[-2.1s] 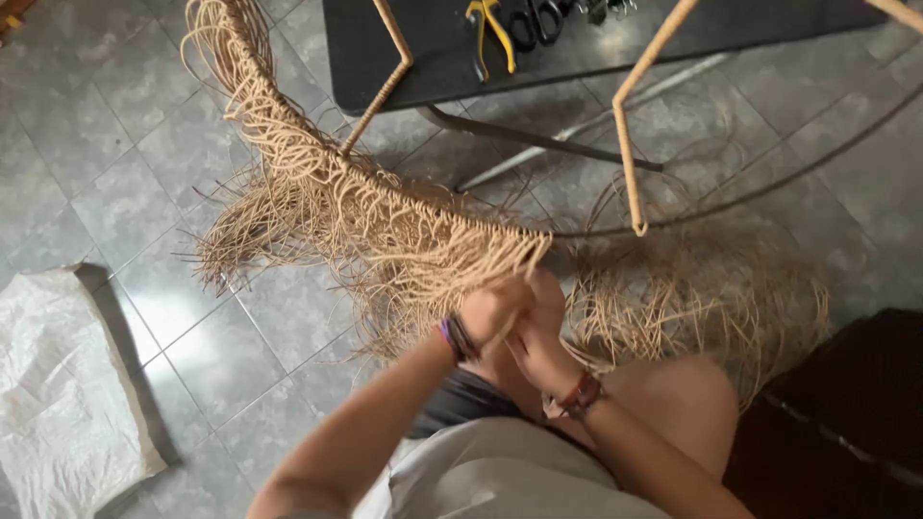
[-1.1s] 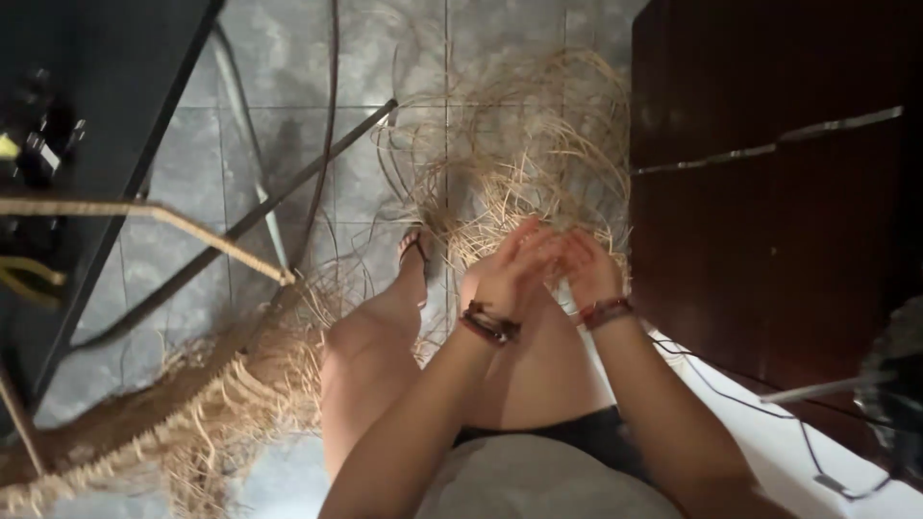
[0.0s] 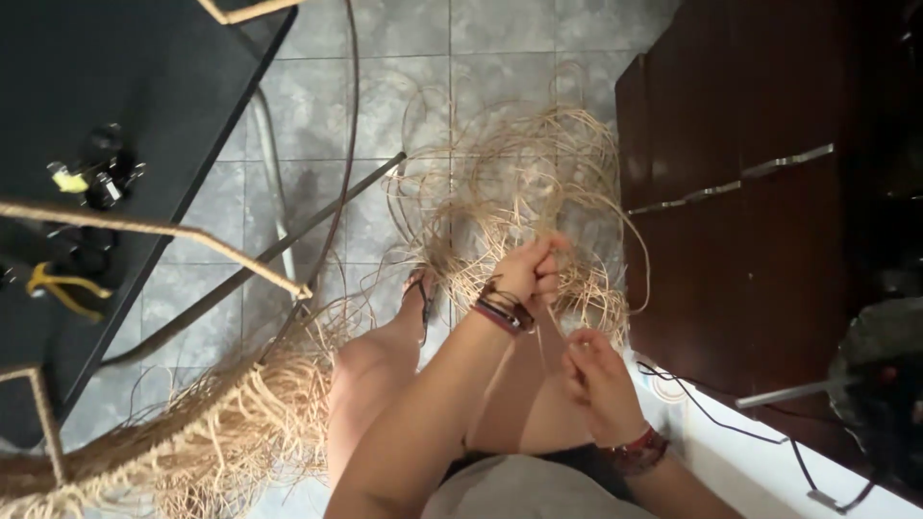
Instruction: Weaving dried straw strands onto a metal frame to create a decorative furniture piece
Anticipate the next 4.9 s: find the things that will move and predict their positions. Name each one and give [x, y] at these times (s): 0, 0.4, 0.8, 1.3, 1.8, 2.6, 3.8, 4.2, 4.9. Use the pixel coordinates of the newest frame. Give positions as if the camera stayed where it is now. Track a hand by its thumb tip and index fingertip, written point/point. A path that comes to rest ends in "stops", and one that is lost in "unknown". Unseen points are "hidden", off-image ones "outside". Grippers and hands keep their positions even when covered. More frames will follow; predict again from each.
long dried straw strand: [549, 317] [561, 342] [513, 310] [541, 287] [561, 245] [362, 310] [423, 327] [408, 311] [377, 393]
left hand: [545, 233]/[564, 247] [537, 371]/[529, 364] [521, 282]/[546, 276] [511, 343]/[526, 305] [483, 376]/[483, 361] [355, 327]/[395, 327] [423, 339]/[440, 360] [335, 347]/[374, 329] [337, 390]/[358, 413]
right hand: [570, 348]/[571, 343] [598, 248]/[579, 251] [505, 378]/[493, 365] [514, 315]/[504, 346] [503, 259]/[481, 258] [449, 330]/[459, 352] [493, 248]/[478, 236] [431, 327]/[426, 336] [421, 387]/[434, 403]

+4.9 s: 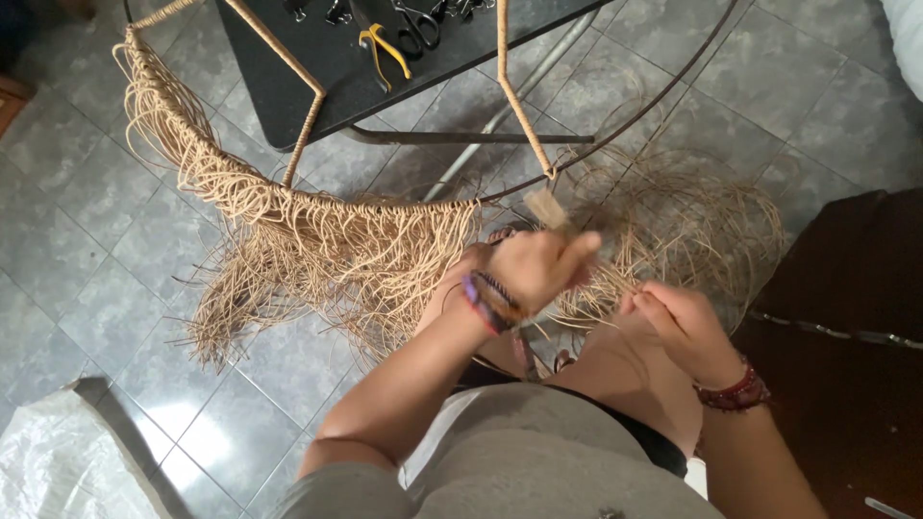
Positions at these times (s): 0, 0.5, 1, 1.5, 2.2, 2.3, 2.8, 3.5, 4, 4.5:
long dried straw strand: [606, 274] [584, 254] [539, 299] [533, 288] [517, 291] [527, 292] [515, 276] [528, 229] [502, 205] [515, 217]
left hand: [606, 245]/[576, 279] [470, 322]/[493, 261] [491, 301]/[496, 311] [490, 314]/[488, 276] [523, 328]/[516, 274] [533, 330]/[523, 275] [461, 284]/[463, 278] [495, 260]/[491, 242] [522, 235]/[500, 215] [537, 266]/[534, 269]
right hand: [640, 294]/[630, 315] [671, 284]/[676, 290] [583, 297]/[590, 300] [573, 291]/[559, 276] [565, 292]/[555, 289] [546, 301]/[537, 297] [578, 278]/[567, 278] [583, 219]/[568, 214] [498, 177]/[502, 182] [530, 247]/[520, 236]

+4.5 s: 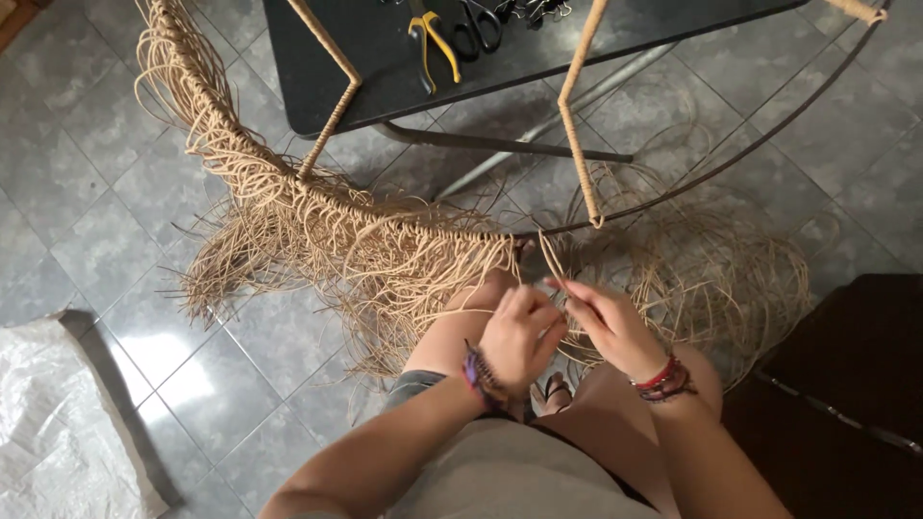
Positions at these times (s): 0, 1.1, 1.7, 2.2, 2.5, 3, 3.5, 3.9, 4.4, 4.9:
long dried straw strand: [552, 262] [541, 278] [540, 282] [534, 281] [529, 282] [529, 285] [524, 282] [526, 272] [537, 240] [527, 239]
left hand: [566, 320]/[561, 320] [541, 311]/[534, 340] [557, 322]/[552, 340] [550, 305]/[543, 318] [545, 301]/[536, 311] [547, 319]/[536, 321] [537, 308]/[523, 306] [528, 295]/[517, 285] [526, 207]/[517, 216] [513, 177]/[509, 190]
right hand: [564, 303]/[554, 286] [547, 286]/[547, 283] [548, 278]/[542, 283] [542, 275]/[538, 279] [541, 279]/[534, 288] [542, 276]/[534, 285] [530, 274]/[523, 284] [537, 271]/[528, 283] [552, 266]/[552, 263] [547, 285]/[546, 286]

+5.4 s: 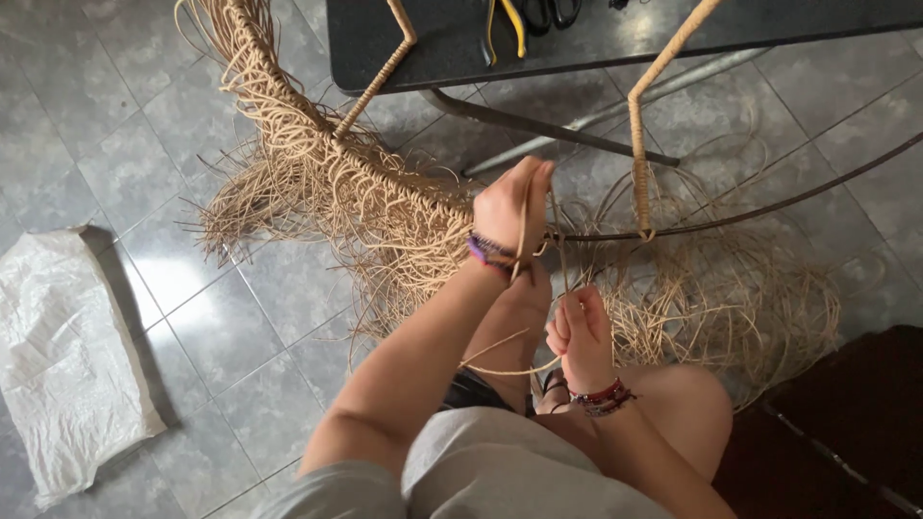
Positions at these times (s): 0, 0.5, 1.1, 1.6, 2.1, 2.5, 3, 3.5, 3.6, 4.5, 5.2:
round metal frame with woven straw fringe: [440, 206] [440, 206] [447, 213] [446, 213] [447, 217] [403, 203] [398, 200] [397, 198] [393, 196] [384, 200] [384, 200]
long dried straw strand: [558, 245] [545, 265] [524, 256] [523, 264] hidden hidden hidden hidden hidden hidden hidden
left hand: [547, 177]/[542, 191] [530, 293]/[538, 316] [516, 268]/[534, 267] [444, 238]/[426, 213] [438, 189]/[385, 183] [383, 171]/[331, 157] [380, 171]/[330, 154] [440, 261]/[428, 252] [456, 271]/[446, 273] [605, 366]/[600, 355] [752, 370]/[762, 377]
right hand: [570, 301]/[567, 304] [567, 287]/[564, 271] [562, 245]/[566, 243] [578, 230]/[586, 224] [633, 242]/[682, 256] [560, 251]/[601, 263] [544, 263]/[578, 268] [506, 266]/[518, 246] [480, 263]/[482, 241] [600, 361]/[595, 327] [765, 377]/[770, 387]

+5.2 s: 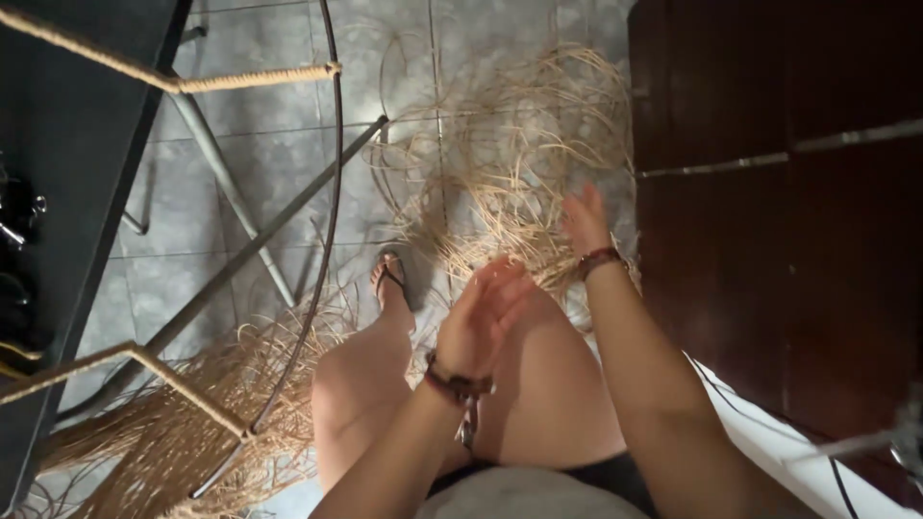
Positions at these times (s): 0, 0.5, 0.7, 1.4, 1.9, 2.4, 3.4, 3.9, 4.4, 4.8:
long dried straw strand: hidden [570, 228] [553, 301] [497, 447] [477, 428] [440, 387] [476, 436] [311, 397] [342, 460] outside
left hand: [477, 280]/[504, 261] [483, 281]/[517, 285] [542, 254]/[575, 263] [472, 470]/[474, 440] [473, 417]/[499, 398] [434, 362]/[463, 334] [459, 461]/[468, 441] [332, 411]/[356, 393] [391, 473]/[382, 421] outside
right hand: [569, 196]/[590, 188] [558, 210]/[558, 226] [546, 330]/[566, 357] [582, 307]/[574, 330] [524, 380]/[486, 369] [497, 386]/[473, 390] [460, 412]/[429, 404] [430, 449]/[421, 463] [378, 478]/[389, 487] [379, 513]/[381, 511]

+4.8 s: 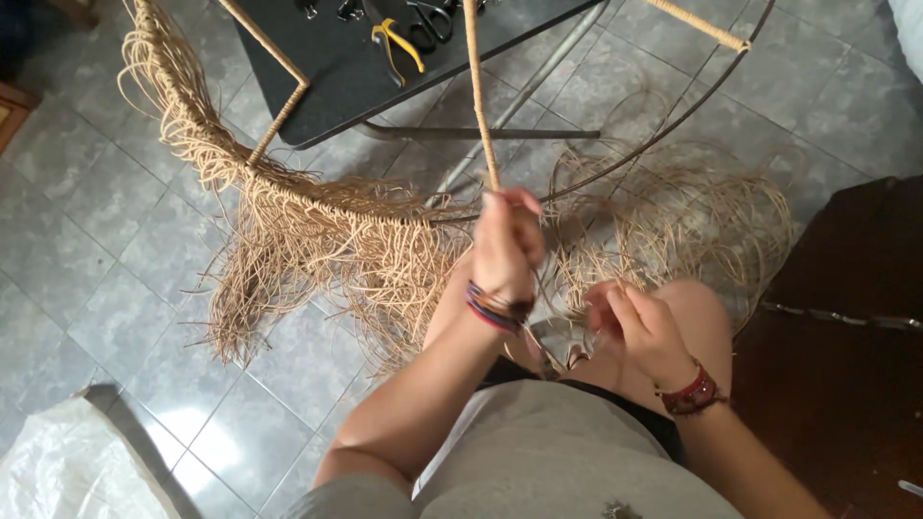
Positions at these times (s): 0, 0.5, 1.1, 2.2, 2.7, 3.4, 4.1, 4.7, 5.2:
long dried straw strand: [555, 274] [581, 251] [570, 282] [511, 289] [498, 305] [502, 293] [473, 281] [442, 203] [465, 218]
left hand: [486, 195]/[532, 205] [588, 250]/[613, 240] [550, 258]/[572, 259] [503, 326]/[489, 281] [471, 327]/[458, 324] [453, 311]/[451, 306] [439, 289]/[440, 305] [468, 270]/[468, 254] [488, 241]/[468, 217]
right hand: [605, 290]/[589, 299] [612, 266]/[592, 261] [605, 301]/[602, 308] [544, 288]/[546, 292] [531, 302]/[540, 305] [525, 299]/[514, 287] [517, 280]/[509, 274] [481, 205]/[470, 206] [465, 213]/[465, 203]

